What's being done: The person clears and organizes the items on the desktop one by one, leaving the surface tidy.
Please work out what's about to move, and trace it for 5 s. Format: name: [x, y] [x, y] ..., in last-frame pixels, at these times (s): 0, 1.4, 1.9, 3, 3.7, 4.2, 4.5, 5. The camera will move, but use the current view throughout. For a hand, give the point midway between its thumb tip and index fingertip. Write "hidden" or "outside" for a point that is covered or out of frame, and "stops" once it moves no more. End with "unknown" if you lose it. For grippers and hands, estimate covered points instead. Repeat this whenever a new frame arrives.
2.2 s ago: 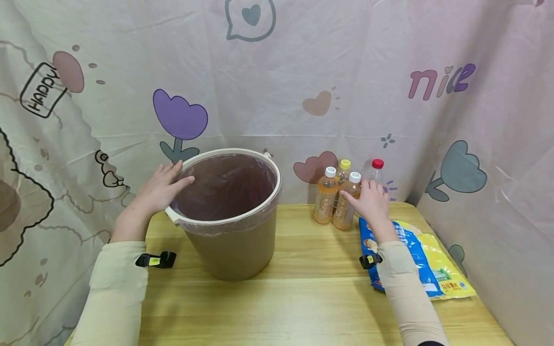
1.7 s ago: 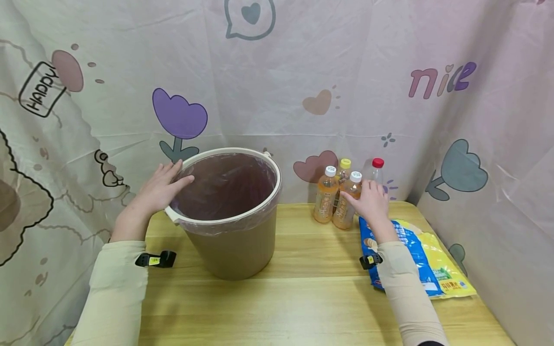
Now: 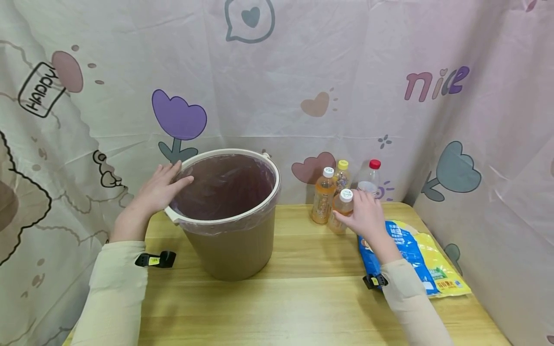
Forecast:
white-capped orange drink bottle: [341, 212] [317, 178] [312, 164] [264, 183] [245, 194] [226, 214] stops
right hand: [338, 204] [319, 179] [320, 166] [278, 168] [249, 188] [247, 197] [252, 196] [275, 189]

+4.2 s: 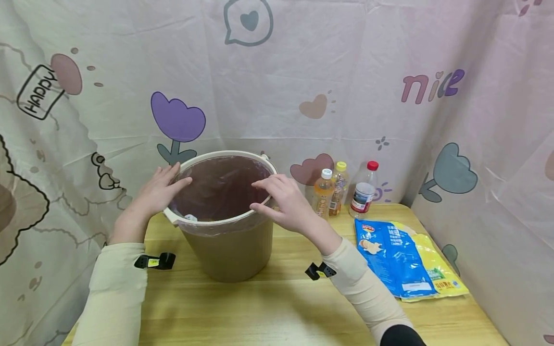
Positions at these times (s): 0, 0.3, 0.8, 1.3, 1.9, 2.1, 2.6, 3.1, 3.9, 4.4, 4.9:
white-capped orange drink bottle: [322, 196] [322, 196] [322, 196] [322, 196] [322, 196] [322, 196] [322, 196] [322, 196] [322, 197] [321, 201] [320, 208]
right hand: [246, 198] [251, 197] [274, 190] [298, 189] [316, 190] [319, 190] [327, 189] [322, 184] [319, 184] [319, 190] [319, 199]

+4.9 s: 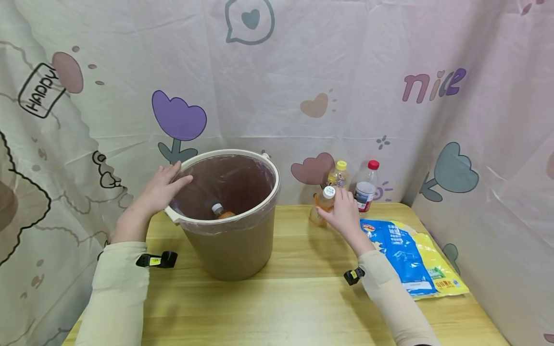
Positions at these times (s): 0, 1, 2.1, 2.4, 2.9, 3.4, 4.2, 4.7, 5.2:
white-capped orange drink bottle: [322, 208] [320, 212] [318, 195] [317, 187] [317, 174] [293, 176] [262, 184] [247, 191] hidden
right hand: [320, 199] [316, 213] [319, 197] [322, 191] [327, 179] [309, 178] [278, 173] [257, 180] [253, 186]

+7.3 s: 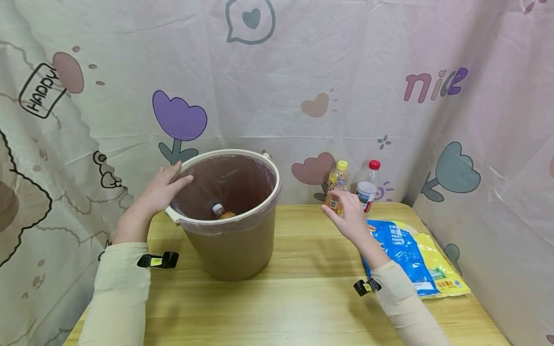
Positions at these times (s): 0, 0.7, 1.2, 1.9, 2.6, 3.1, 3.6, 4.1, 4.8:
yellow-capped drink bottle: [337, 186] [337, 186] [337, 186] [335, 188] [334, 190] [333, 195] [331, 202] [325, 208] [318, 207]
right hand: [322, 201] [334, 192] [337, 185] [334, 174] [333, 178] [331, 189] [329, 201] [322, 208] [315, 212]

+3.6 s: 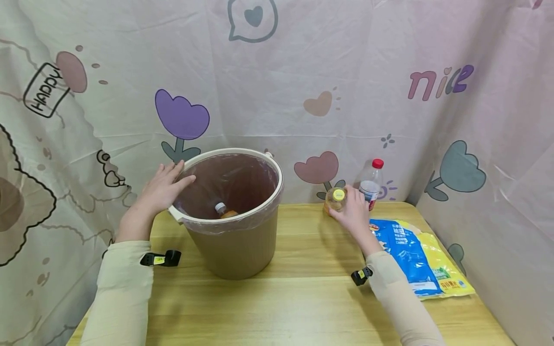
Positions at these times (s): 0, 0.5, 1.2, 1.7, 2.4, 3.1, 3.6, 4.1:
yellow-capped drink bottle: [334, 201] [328, 207] [321, 206] [318, 196] [306, 180] [277, 177] [247, 191] [236, 195]
right hand: [332, 200] [325, 207] [317, 211] [314, 205] [308, 195] [281, 193] [255, 205] [244, 206]

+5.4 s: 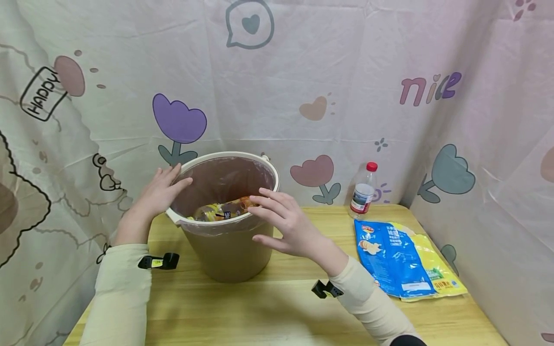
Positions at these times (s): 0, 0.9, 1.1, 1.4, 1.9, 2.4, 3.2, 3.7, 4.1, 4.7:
right hand: [244, 226] [288, 219] [299, 217] [313, 213] [336, 203] [353, 196] [369, 180] [365, 178] [363, 178] [360, 182]

